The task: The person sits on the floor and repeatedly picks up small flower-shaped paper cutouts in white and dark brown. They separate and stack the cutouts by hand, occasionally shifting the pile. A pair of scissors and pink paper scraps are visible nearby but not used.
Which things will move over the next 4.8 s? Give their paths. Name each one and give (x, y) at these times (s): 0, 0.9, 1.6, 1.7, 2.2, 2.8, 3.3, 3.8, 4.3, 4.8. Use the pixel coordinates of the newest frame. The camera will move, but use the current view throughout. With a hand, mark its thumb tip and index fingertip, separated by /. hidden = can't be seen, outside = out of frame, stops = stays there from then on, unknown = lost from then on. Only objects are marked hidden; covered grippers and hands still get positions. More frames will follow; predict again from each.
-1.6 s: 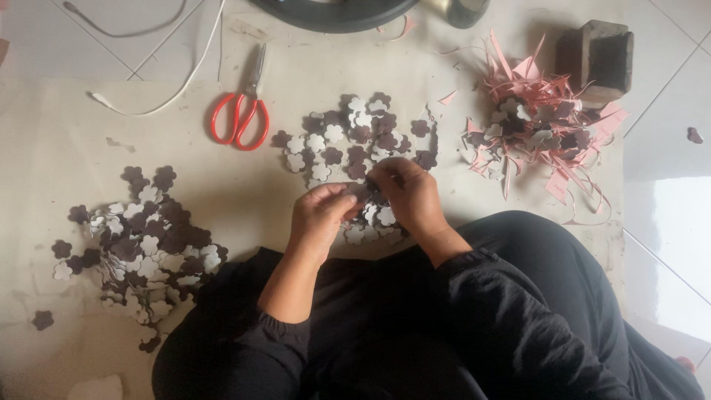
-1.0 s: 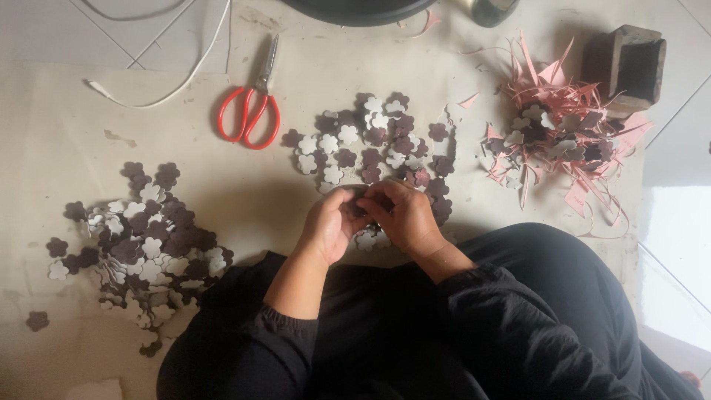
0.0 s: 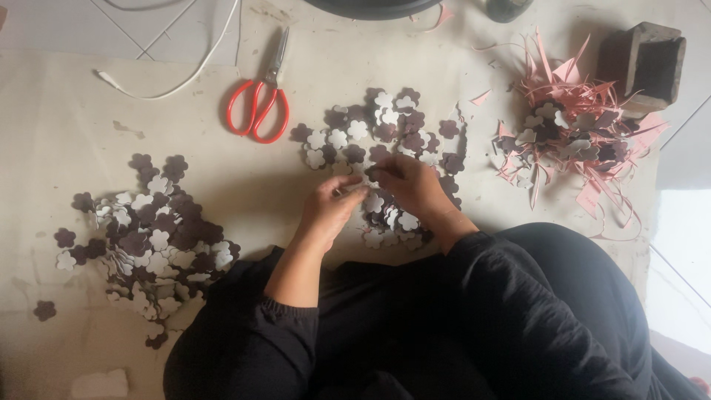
stack of flower cutouts: (347, 190) (340, 191) (341, 187) (343, 192) (332, 195) (342, 187) (338, 179) (351, 187) (365, 201) (356, 198)
brown flower cutout: (374, 173) (366, 179) (342, 182) (343, 186) hidden hidden hidden hidden hidden hidden
left hand: (367, 188)/(362, 185) (362, 188)/(358, 192) (320, 160)/(343, 176) (325, 162)/(344, 177) (333, 164)/(330, 182) (351, 171)/(346, 172) (340, 172)/(330, 166) (348, 159)/(352, 169) (357, 173)/(373, 178) (344, 164)/(372, 170)
right hand: (379, 177)/(379, 171) (372, 171)/(372, 161) (359, 184)/(361, 176) (366, 171)/(367, 171) (382, 162)/(381, 141) (364, 172)/(358, 163) (357, 159)/(351, 140) (411, 171)/(403, 178) (384, 198)/(384, 194) (409, 185)/(408, 158)

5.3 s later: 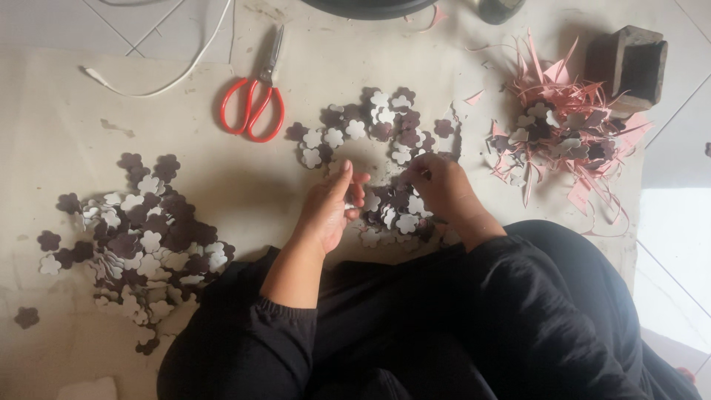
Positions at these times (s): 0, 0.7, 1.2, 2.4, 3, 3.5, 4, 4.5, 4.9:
stack of flower cutouts: (350, 200) (349, 190) (341, 187) hidden hidden hidden (328, 186) (329, 188) (345, 190)
brown flower cutout: hidden (378, 185) (373, 179) (367, 179) (360, 176) (344, 176) (320, 176) hidden hidden
brown flower cutout: hidden hidden hidden hidden hidden hidden hidden (374, 177) (355, 179)
left hand: (347, 163)/(364, 179) (371, 187)/(369, 179) (363, 181)/(365, 177) (359, 177)/(361, 179) (356, 177)/(361, 161) (355, 175)/(358, 164) (319, 157)/(333, 168) (320, 156)/(332, 162) (345, 164)/(353, 176)
right hand: (411, 178)/(413, 174) (389, 175)/(384, 180) (387, 167)/(383, 168) (380, 172)/(375, 167) (370, 181)/(370, 184) (379, 172)/(377, 165) (367, 181)/(366, 177) (385, 178)/(374, 170) (368, 180)/(365, 175)

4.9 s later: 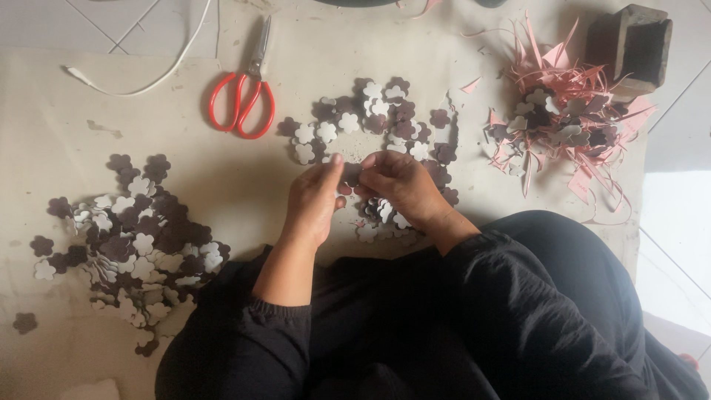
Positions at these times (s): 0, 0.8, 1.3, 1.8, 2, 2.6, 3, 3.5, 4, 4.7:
stack of flower cutouts: (341, 184) (309, 180) (333, 183) (357, 186) (350, 192) (333, 192) (341, 179) (338, 197) hidden hidden
left hand: (339, 159)/(349, 170) (306, 151)/(310, 145) (331, 151)/(339, 158) (362, 164)/(371, 163) (356, 160)/(362, 161) (337, 164)/(336, 159) (368, 173)/(360, 177) (348, 166)/(349, 167) (358, 168)/(359, 171) (352, 166)/(352, 167)
right hand: (364, 174)/(361, 169) (350, 212)/(341, 201) (378, 163)/(375, 152) (376, 186)/(394, 152) (399, 155)/(397, 147) (379, 184)/(382, 179) (390, 157)/(386, 171) (381, 179)/(384, 175) (372, 180)/(379, 165) (380, 171)/(379, 156)

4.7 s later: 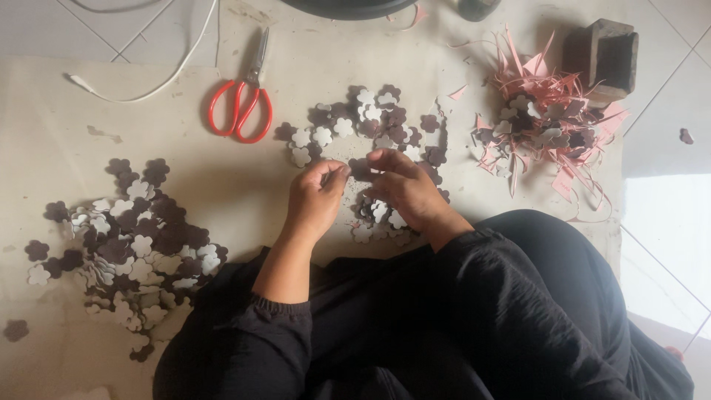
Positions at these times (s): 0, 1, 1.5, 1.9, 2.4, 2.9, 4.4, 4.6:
brown flower cutout: hidden (387, 156) (367, 176) (367, 171) (316, 172) hidden hidden hidden
left hand: (348, 170)/(347, 172) (358, 177)/(354, 174) (366, 177)/(367, 181) (355, 167)/(356, 169) (320, 159)/(332, 152) (362, 173)/(358, 174) (370, 172)/(378, 180) (375, 182)/(383, 186)
right hand: (374, 173)/(373, 160) (385, 157)/(382, 145) (379, 168)/(375, 164) (381, 174)/(378, 168) (401, 163)/(405, 161) (404, 170)/(403, 171) (384, 182)/(371, 160) (387, 187)/(380, 170)

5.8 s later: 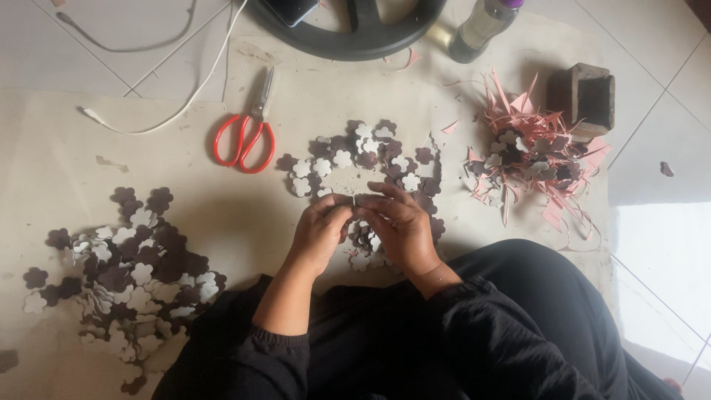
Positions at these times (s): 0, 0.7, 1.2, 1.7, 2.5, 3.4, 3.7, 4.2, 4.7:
stack of flower cutouts: hidden (321, 220) (319, 223) (323, 211) (321, 216) (134, 250) hidden hidden hidden
brown flower cutout: hidden hidden (364, 214) (353, 205) (332, 184) hidden hidden hidden hidden
left hand: (349, 208)/(354, 210) (320, 185)/(320, 194) (321, 197)/(316, 193) (346, 203)/(347, 208) (322, 189)/(324, 192) (121, 228)/(117, 228) (126, 244)/(68, 237) (354, 269)/(349, 260) (347, 256)/(348, 237)
right hand: (363, 215)/(360, 201) (385, 190)/(386, 183) (366, 214)/(368, 205) (370, 181)/(358, 209) (363, 216)/(366, 207) (513, 150)/(507, 147) (491, 166)/(491, 162) (400, 282)/(412, 256) (403, 237)/(435, 194)

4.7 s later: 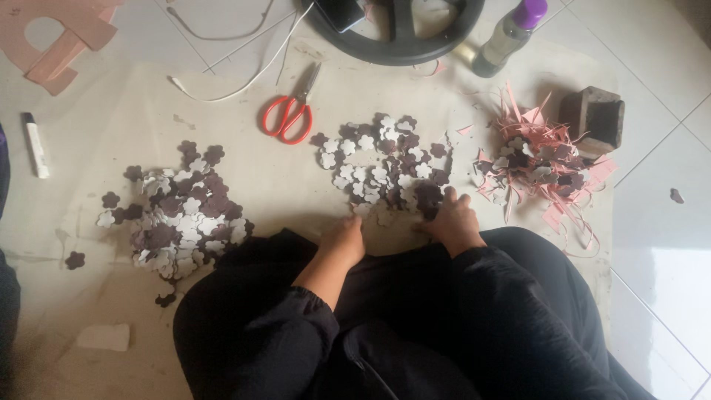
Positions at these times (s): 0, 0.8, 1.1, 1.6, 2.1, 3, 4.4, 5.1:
small bunch of flower cutouts: hidden (386, 208) (385, 205) (373, 203) (360, 208) (371, 195) hidden (346, 186)
left hand: (358, 234)/(361, 219) (383, 208)/(394, 193) (381, 211)/(392, 194) (364, 199)/(375, 191) (351, 189)/(368, 194) (368, 197)/(369, 189) (341, 199)/(344, 176) (339, 178)/(349, 176)
right hand: (410, 222)/(444, 188) (398, 201)/(395, 207) (397, 192)/(397, 197) (384, 202)/(381, 202) (361, 221)/(366, 216) (380, 200)/(384, 193) (487, 167)/(478, 160) (375, 211)/(375, 199)

